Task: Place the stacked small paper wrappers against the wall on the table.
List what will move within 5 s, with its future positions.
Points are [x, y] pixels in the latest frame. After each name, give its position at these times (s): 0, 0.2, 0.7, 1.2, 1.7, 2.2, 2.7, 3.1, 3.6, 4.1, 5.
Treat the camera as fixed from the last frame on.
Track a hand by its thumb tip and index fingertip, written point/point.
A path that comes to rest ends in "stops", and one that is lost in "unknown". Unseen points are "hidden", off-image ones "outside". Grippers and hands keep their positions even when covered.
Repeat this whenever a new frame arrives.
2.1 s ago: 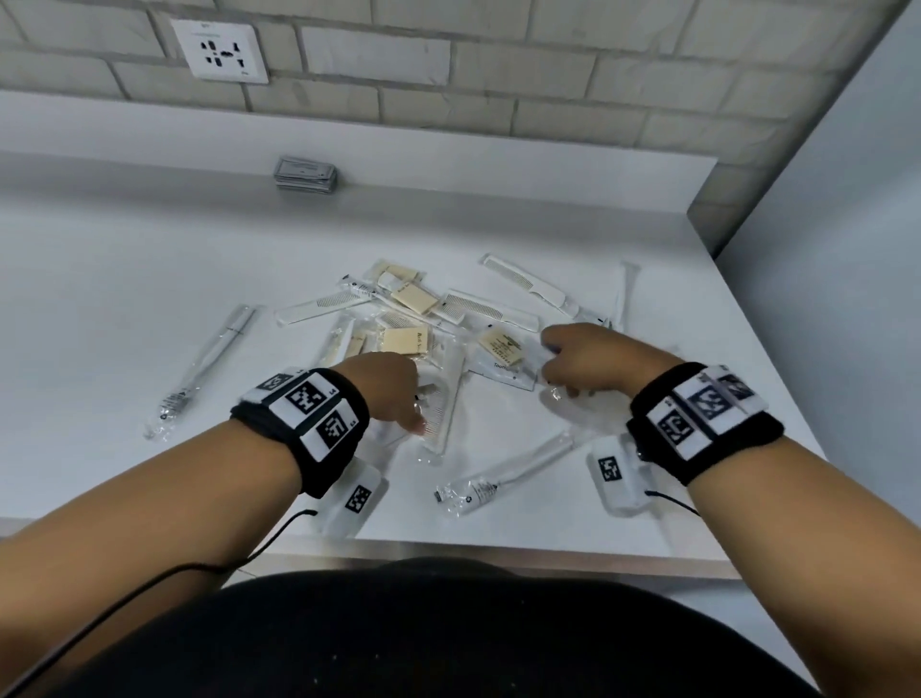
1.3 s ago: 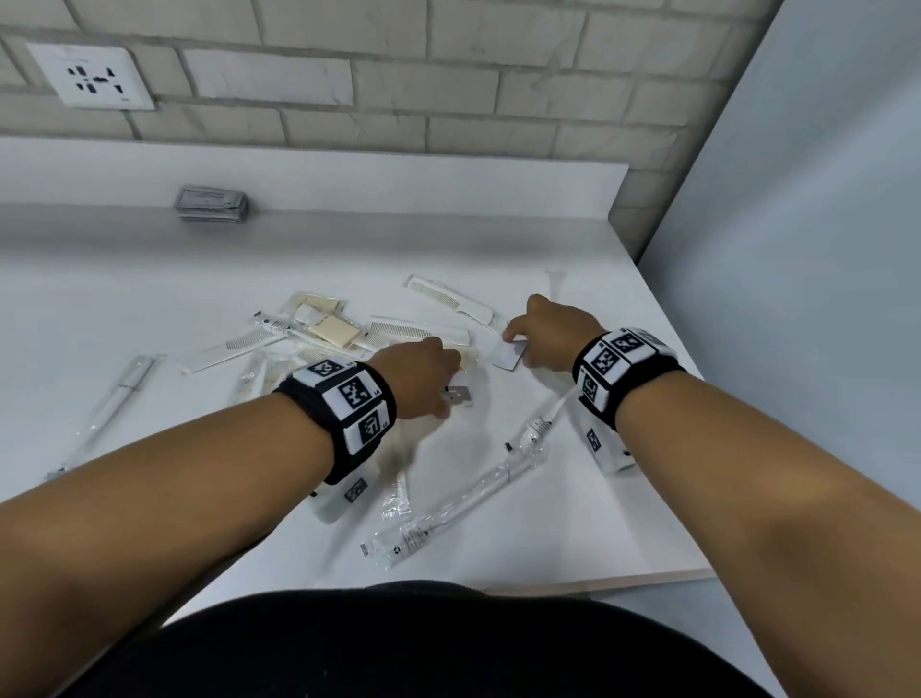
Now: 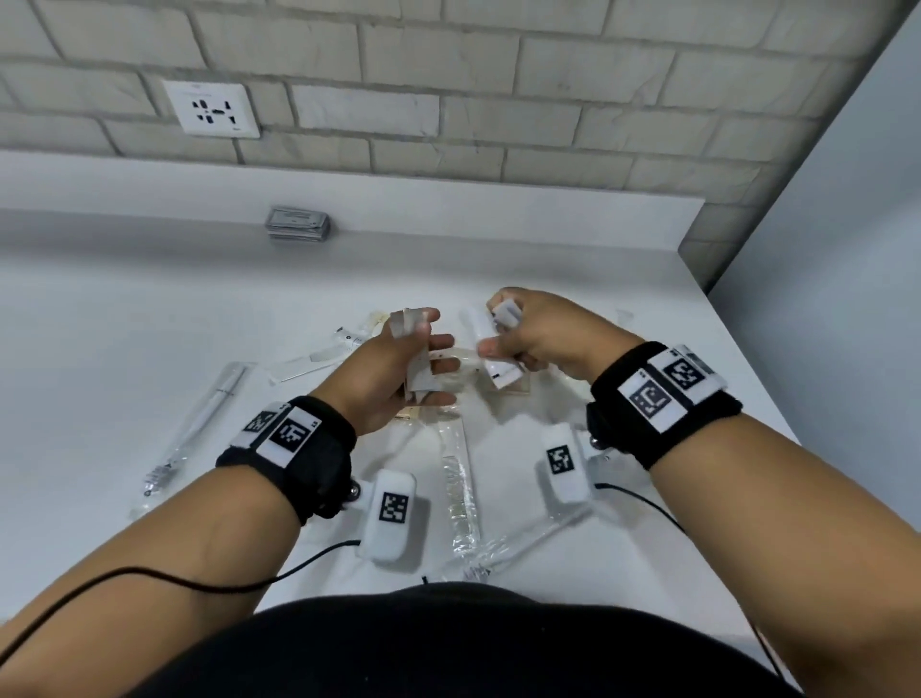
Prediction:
stack of small white paper wrappers: [416, 350] [403, 333] [315, 322] [299, 321] [296, 338] [275, 336] [284, 318] [280, 313] [270, 328] [287, 321] [242, 326]
small white paper wrapper: [497, 357] [456, 342] [347, 304] [352, 462] [354, 478] [352, 318] [350, 294] [316, 301] [357, 297] [300, 313] [306, 283]
left hand: [432, 317]/[448, 317] [428, 326]/[447, 323] [335, 335]/[343, 324] [322, 329]/[319, 329] [316, 349]/[316, 347] [303, 342]/[291, 344] [301, 320]/[319, 312] [298, 302]/[309, 314] [292, 327]/[308, 324] [295, 354]/[291, 342] [252, 288]/[296, 313]
right hand: [475, 353]/[494, 330] [398, 362]/[404, 305] [342, 301]/[339, 277] [379, 294]/[375, 305] [382, 478]/[353, 442] [363, 317]/[382, 324] [348, 286]/[346, 291] [310, 295]/[302, 295] [347, 295]/[351, 300] [315, 330]/[326, 309] [317, 298]/[323, 289]

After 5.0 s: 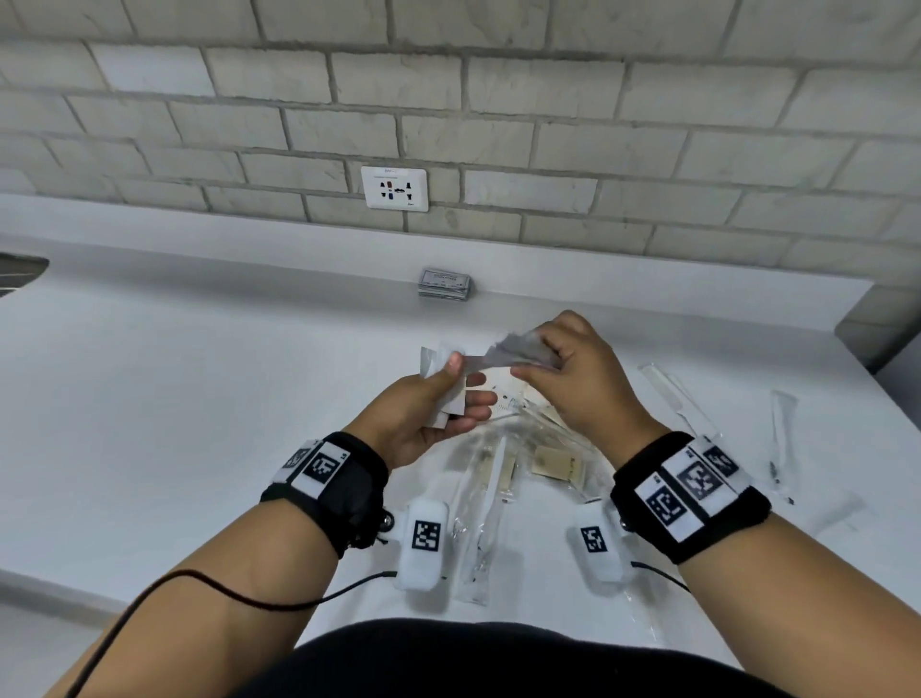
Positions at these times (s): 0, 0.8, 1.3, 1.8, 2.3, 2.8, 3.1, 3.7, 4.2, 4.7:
stack of small white paper wrappers: [443, 384] [453, 400] [463, 399] [474, 360] [459, 384] [473, 387] [474, 387] [474, 397] [425, 344] [425, 343]
small white paper wrapper: [515, 353] [511, 391] hidden hidden hidden hidden hidden hidden hidden hidden
left hand: [461, 352]/[487, 376] [458, 393]/[479, 389] [473, 410]/[484, 393] [449, 322]/[505, 350] [480, 353]/[503, 357] [469, 325]/[515, 353] [446, 313]/[512, 345] [493, 338]/[503, 351] [424, 308]/[422, 290] [436, 335]/[417, 277]
right hand: [516, 365]/[523, 357] [500, 411]/[508, 399] [481, 417]/[483, 397] [471, 346]/[465, 360] [458, 340]/[487, 301] [465, 447]/[458, 296] [457, 445]/[457, 302] [456, 449]/[456, 291] [434, 343]/[441, 356] [435, 350]/[434, 349]

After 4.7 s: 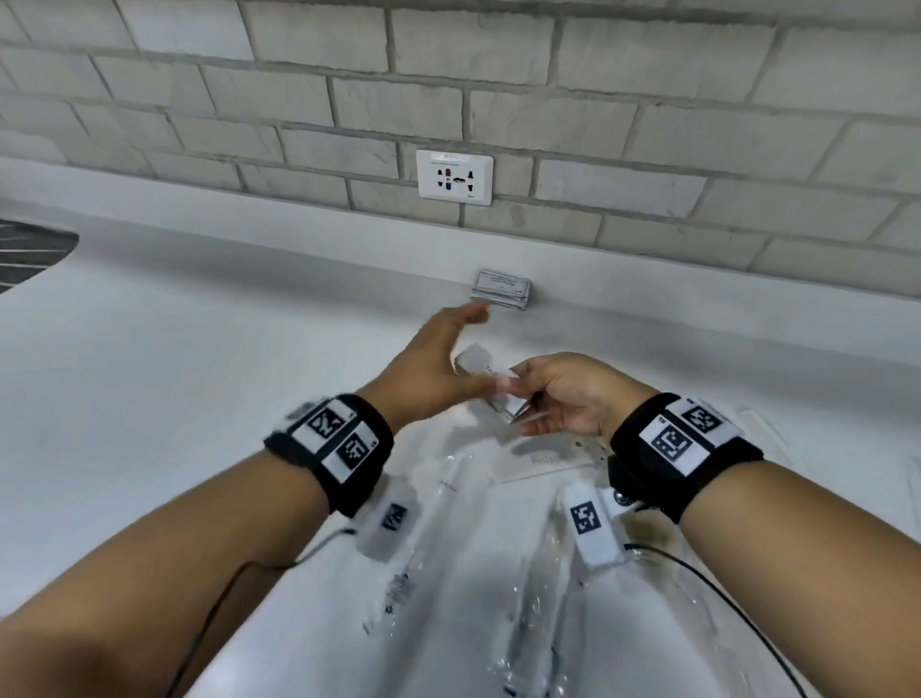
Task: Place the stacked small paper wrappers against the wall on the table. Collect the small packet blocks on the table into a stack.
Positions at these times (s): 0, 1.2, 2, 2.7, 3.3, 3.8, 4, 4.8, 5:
stack of small white paper wrappers: [494, 383] [486, 333] [489, 328] [492, 338] stops
toothbrush in clear wrapper: hidden hidden hidden hidden outside [801, 607] [777, 592] hidden hidden
left hand: [511, 378]/[487, 300] [475, 346]/[479, 327] [473, 351]/[485, 308] [529, 420]/[525, 367] [640, 566]/[635, 506] [613, 549]/[613, 493] [662, 577]/[660, 525] [588, 520]/[543, 478] [579, 537]/[512, 510]
right hand: [503, 389]/[503, 389] [498, 351]/[503, 338] [504, 360]/[515, 315] [723, 479]/[715, 442] outside [826, 609]/[835, 580] [782, 547]/[763, 512] [628, 488]/[650, 451] [651, 490]/[664, 451]

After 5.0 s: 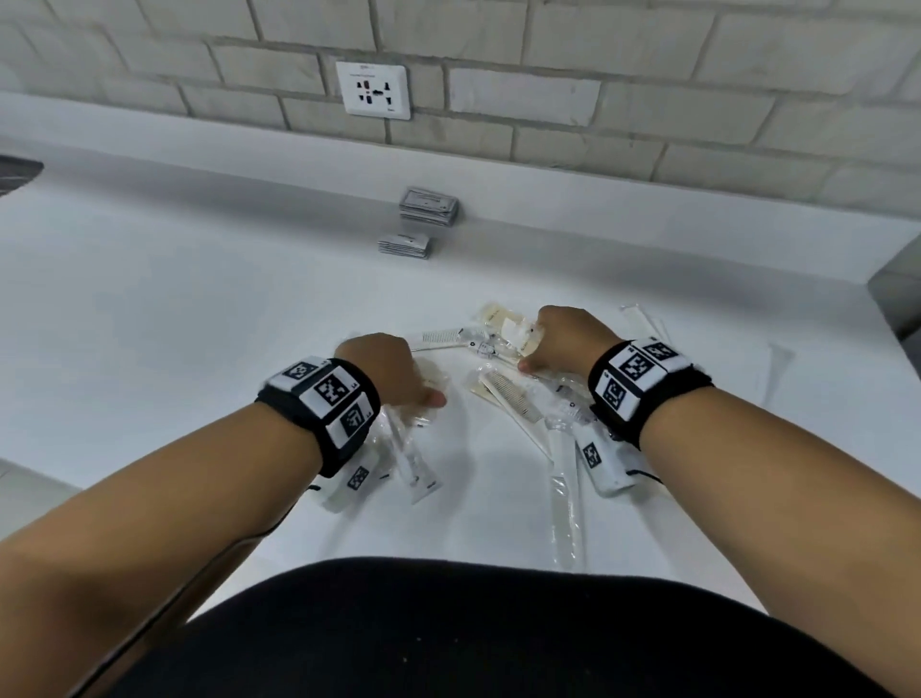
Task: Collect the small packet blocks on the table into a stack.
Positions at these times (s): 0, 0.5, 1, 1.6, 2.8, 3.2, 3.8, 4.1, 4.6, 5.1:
bunch of wrapped beige blocks: hidden hidden hidden hidden [566, 340] [530, 322] [426, 289] [402, 291] [397, 266] [368, 272]
beige block in clear packet: hidden hidden hidden hidden hidden hidden [440, 275] [409, 278] [413, 260] [385, 254]
left hand: [447, 397]/[396, 379] [469, 368]/[438, 362] [506, 408]/[511, 371] [492, 404]/[487, 368] [496, 428]/[479, 408] [531, 254]/[568, 281] [455, 281]/[461, 239] [429, 287]/[442, 242] [430, 267]/[422, 223] [395, 258]/[387, 231]
right hand: [520, 363]/[541, 334] [582, 312]/[584, 309] [505, 332]/[512, 303] [522, 319]/[503, 299] [571, 354]/[561, 313] [536, 210]/[494, 275] [468, 286]/[481, 284] [455, 279]/[463, 287] [456, 306]/[462, 292] [429, 301]/[433, 293]

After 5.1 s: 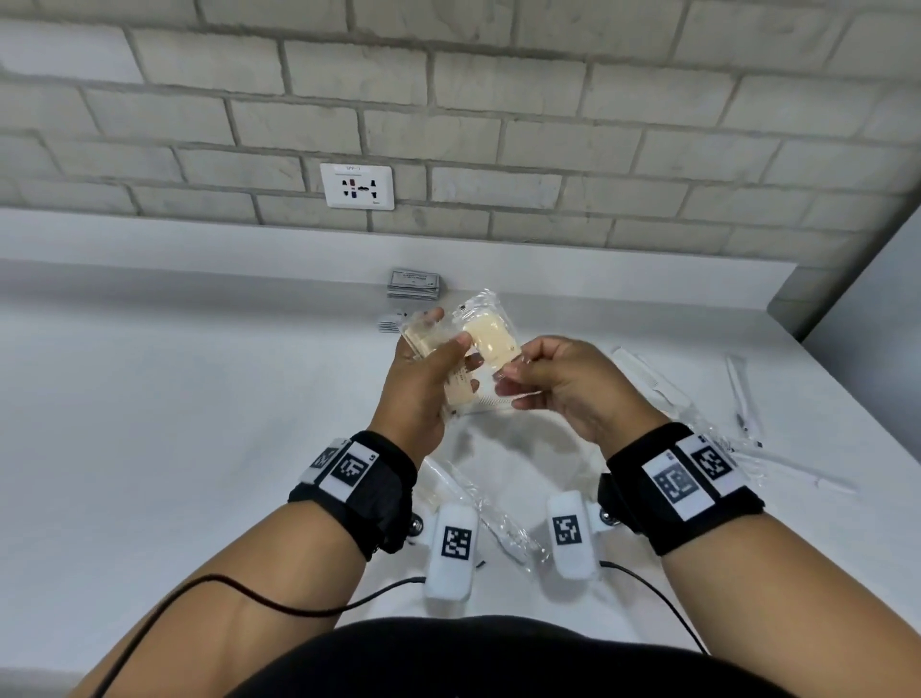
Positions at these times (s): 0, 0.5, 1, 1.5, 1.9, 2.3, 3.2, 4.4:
bunch of wrapped beige blocks: [436, 355] [401, 406] [413, 398] [407, 385] [411, 387] [409, 367] [395, 357] [409, 394]
beige block in clear packet: [491, 338] [519, 446] [512, 458] [512, 458] [512, 458] [512, 458] [512, 458] hidden
beige block in clear packet: hidden [434, 401] [457, 393] [446, 374] [476, 357] [464, 364] [454, 364] [505, 449]
left hand: [466, 339]/[446, 316] [418, 379]/[425, 369] [447, 395]/[447, 374] [445, 385]/[445, 378] [429, 359]/[430, 358] [448, 370]/[437, 355] [434, 361]/[419, 347] [443, 386]/[449, 378]
right hand: [506, 374]/[514, 367] [520, 416]/[515, 416] [474, 380]/[477, 382] [486, 363]/[478, 360] [484, 364]/[490, 366] [480, 397]/[482, 374] [479, 380]/[481, 354] [457, 374]/[461, 368]

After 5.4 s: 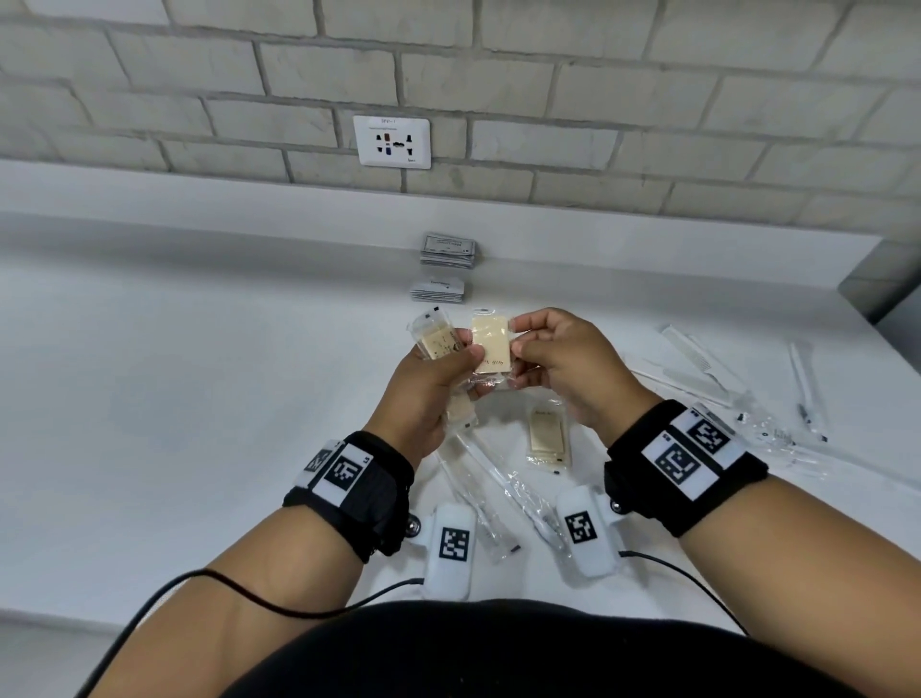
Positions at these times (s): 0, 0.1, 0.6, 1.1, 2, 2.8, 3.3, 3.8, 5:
bunch of wrapped beige blocks: [442, 353] [439, 348] [435, 337] [441, 329] [457, 353] [442, 351] [444, 346] [450, 347] [468, 347]
beige block in clear packet: [491, 344] [486, 338] [487, 351] [488, 369] [519, 386] [547, 436] stops
beige block in clear packet: hidden hidden hidden hidden hidden [495, 354] [494, 339] [494, 358] [514, 377]
left hand: [481, 354]/[474, 338] [481, 351]/[475, 339] [468, 330]/[482, 334] [476, 334]/[484, 340] [489, 350]/[490, 351] [481, 358]/[482, 356] [475, 341]/[487, 348] [489, 364]/[485, 343] [499, 358]/[497, 362]
right hand: [515, 346]/[511, 329] [503, 336]/[511, 326] [508, 328]/[506, 339] [496, 342]/[493, 345] [527, 362]/[527, 349] [502, 354]/[512, 351] [514, 350]/[518, 343] [511, 333]/[510, 324] [529, 364]/[534, 347]

